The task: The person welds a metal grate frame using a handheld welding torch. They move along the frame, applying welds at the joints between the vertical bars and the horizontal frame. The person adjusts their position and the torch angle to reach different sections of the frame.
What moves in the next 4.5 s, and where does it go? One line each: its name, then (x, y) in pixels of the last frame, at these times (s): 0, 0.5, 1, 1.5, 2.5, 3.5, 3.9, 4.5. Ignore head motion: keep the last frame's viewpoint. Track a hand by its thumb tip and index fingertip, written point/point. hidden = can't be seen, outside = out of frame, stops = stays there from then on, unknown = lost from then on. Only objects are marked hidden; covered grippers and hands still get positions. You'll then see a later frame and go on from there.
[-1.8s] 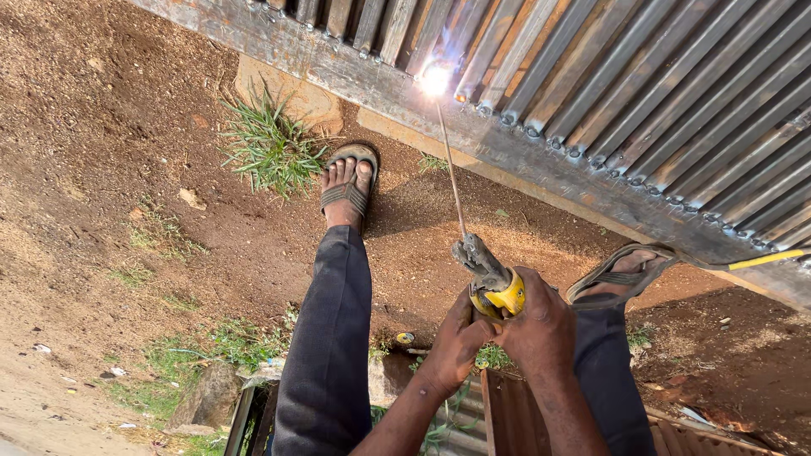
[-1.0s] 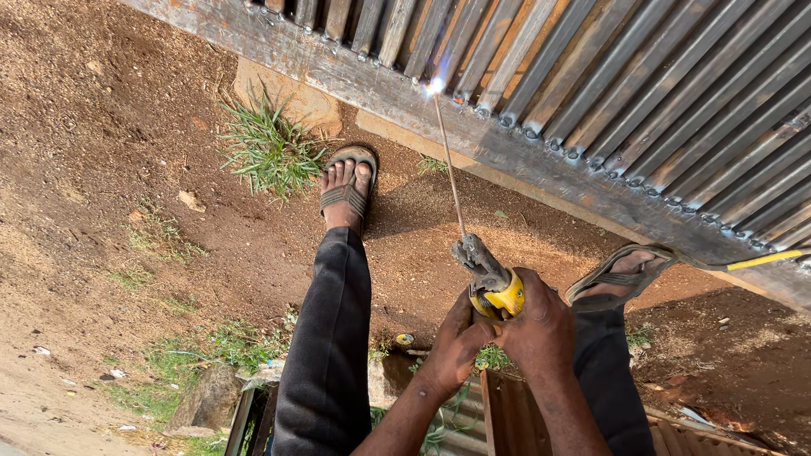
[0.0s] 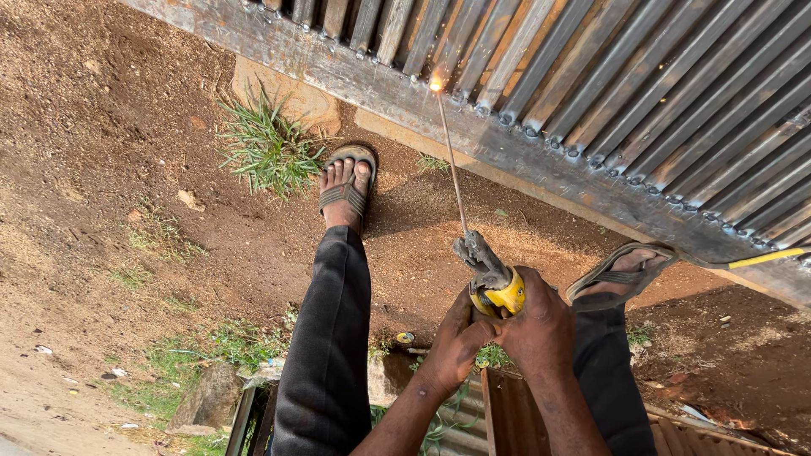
yellow welding electrode holder with rod: (494, 280) (494, 279) (478, 267) (468, 262) (470, 260) (472, 260) (472, 259) (452, 248)
left hand: (494, 327)/(491, 280) (492, 329)/(492, 282) (484, 309)/(466, 261) (471, 302)/(451, 261) (471, 309)/(452, 262) (472, 312)/(454, 260) (470, 310)/(455, 260) (456, 302)/(431, 253)
right hand: (473, 310)/(512, 272) (474, 310)/(512, 274) (474, 297)/(502, 255) (467, 294)/(493, 247) (453, 294)/(492, 249) (454, 293)/(494, 250) (453, 294)/(494, 250) (437, 283)/(474, 238)

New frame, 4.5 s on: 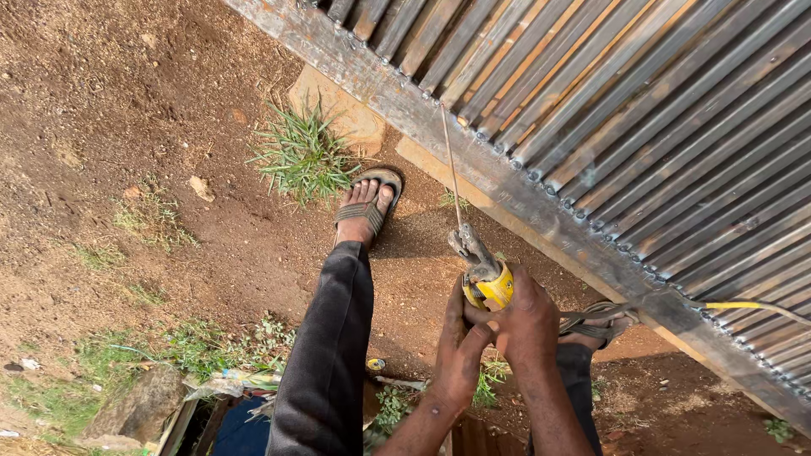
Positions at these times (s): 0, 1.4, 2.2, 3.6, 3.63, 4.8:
yellow welding electrode holder with rod: (485, 276) (484, 267) (486, 267) (468, 243) stops
left hand: (493, 324)/(463, 277) (485, 325)/(461, 277) (488, 325)/(461, 278) (472, 309)/(438, 264) stops
right hand: (464, 306)/(504, 270) (462, 297)/(502, 263) (462, 295)/(502, 265) (447, 271)/(493, 235) stops

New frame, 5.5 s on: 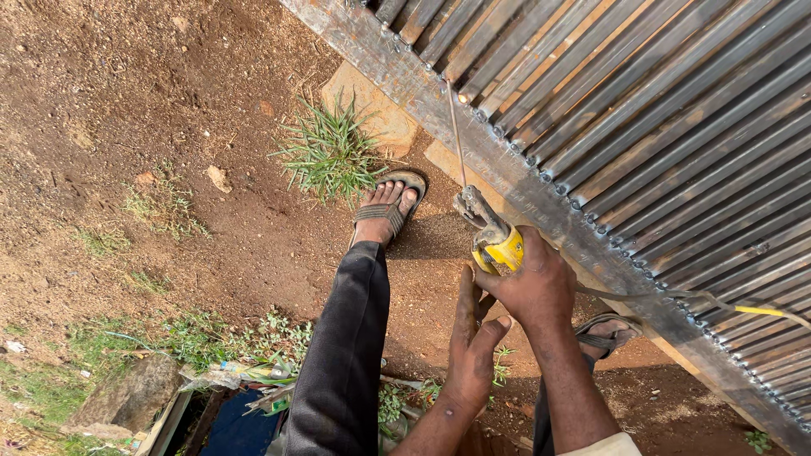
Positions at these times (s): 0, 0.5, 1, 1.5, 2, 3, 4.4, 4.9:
yellow welding electrode holder with rod: (497, 241) (494, 237) (495, 236) (496, 236) (494, 237) (475, 208) (464, 223) (480, 201)
left hand: (505, 322)/(467, 271) (502, 321)/(466, 271) (501, 322)/(466, 270) (503, 321)/(467, 270) (505, 320)/(466, 269) (475, 306)/(447, 271) (481, 307)/(455, 269) (477, 302)/(452, 267)
right hand: (477, 273)/(517, 233) (473, 270)/(512, 230) (474, 268)/(514, 228) (473, 268)/(514, 230) (471, 267)/(512, 232) (455, 241)/(493, 200) (457, 252)/(483, 202) (451, 239)/(491, 198)

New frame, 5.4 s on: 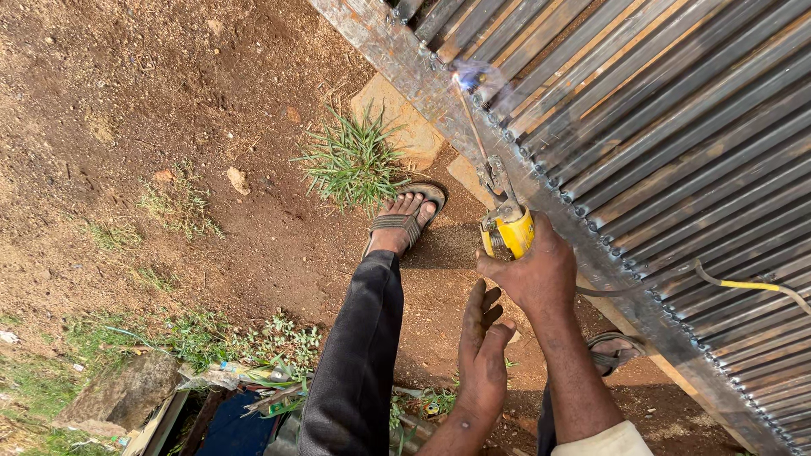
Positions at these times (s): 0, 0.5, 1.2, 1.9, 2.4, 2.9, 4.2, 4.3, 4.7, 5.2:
yellow welding electrode holder with rod: (509, 223) (510, 224) (513, 224) (513, 224) (494, 200) (494, 201) (496, 201) stops
left hand: (508, 323)/(480, 284) (510, 323)/(482, 286) (510, 324)/(482, 286) (500, 321)/(478, 287) (484, 316)/(471, 290) (487, 319)/(475, 291) stops
right hand: (480, 258)/(521, 222) (481, 259)/(521, 223) (481, 259)/(523, 219) (481, 260)/(522, 222) (463, 236)/(501, 200) (463, 235)/(502, 202) (463, 235)/(502, 206) (464, 235)/(502, 204) (464, 235)/(503, 206) (465, 232)/(506, 191)

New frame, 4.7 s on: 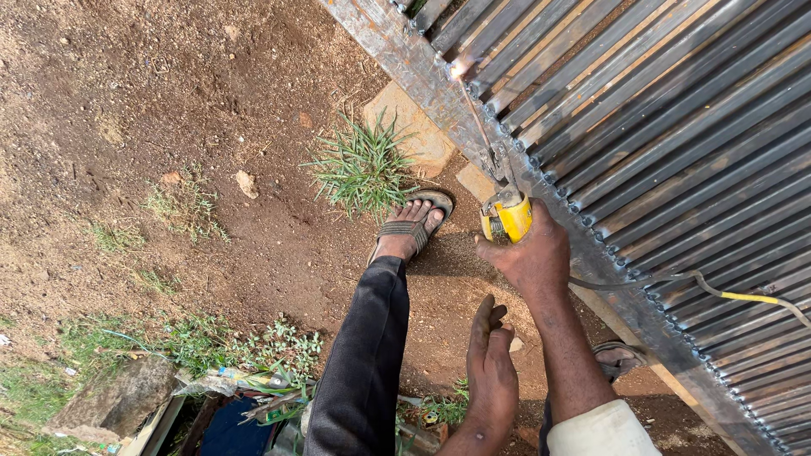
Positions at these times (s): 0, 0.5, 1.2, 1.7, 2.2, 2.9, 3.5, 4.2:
yellow welding electrode holder with rod: (508, 209) (512, 205) (491, 181) (493, 181) (496, 180) (499, 174) (509, 140) (574, 149)
left hand: (504, 326)/(487, 300) (504, 327)/(487, 299) (498, 324)/(487, 296) (500, 322)/(488, 296) (499, 322)/(489, 294) (503, 309)/(493, 279) (473, 286)/(459, 255) (274, 240)/(252, 211)
right hand: (477, 243)/(515, 214) (478, 239)/(519, 200) (463, 215)/(499, 175) (465, 216)/(501, 177) (467, 217)/(504, 177) (469, 214)/(507, 176) (480, 179)/(518, 139) (521, 192)/(574, 137)

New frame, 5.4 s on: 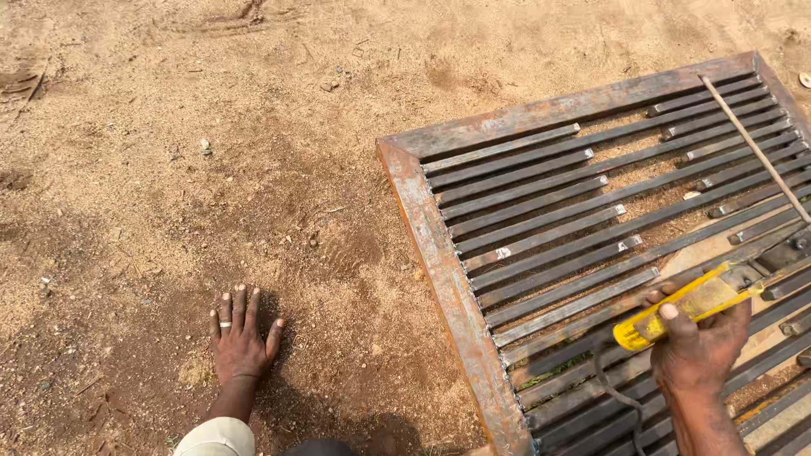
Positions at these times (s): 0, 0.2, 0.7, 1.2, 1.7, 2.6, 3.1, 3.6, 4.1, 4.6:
yellow welding electrode holder with rod: (710, 291) (695, 295) (619, 268) (486, 173) (467, 144) (443, 169) stops
left hand: (281, 322)/(254, 288) (272, 321)/(246, 289) (266, 311)/(239, 279) (231, 273)/(189, 254) (219, 250)/(182, 237) (263, 238)/(176, 256) stops
right hand: (664, 299)/(699, 283) (643, 303)/(689, 291) (537, 339)/(572, 310) (416, 139)/(434, 126) (433, 150)/(446, 135) (430, 199)/(452, 161) (423, 195)/(441, 159) stops

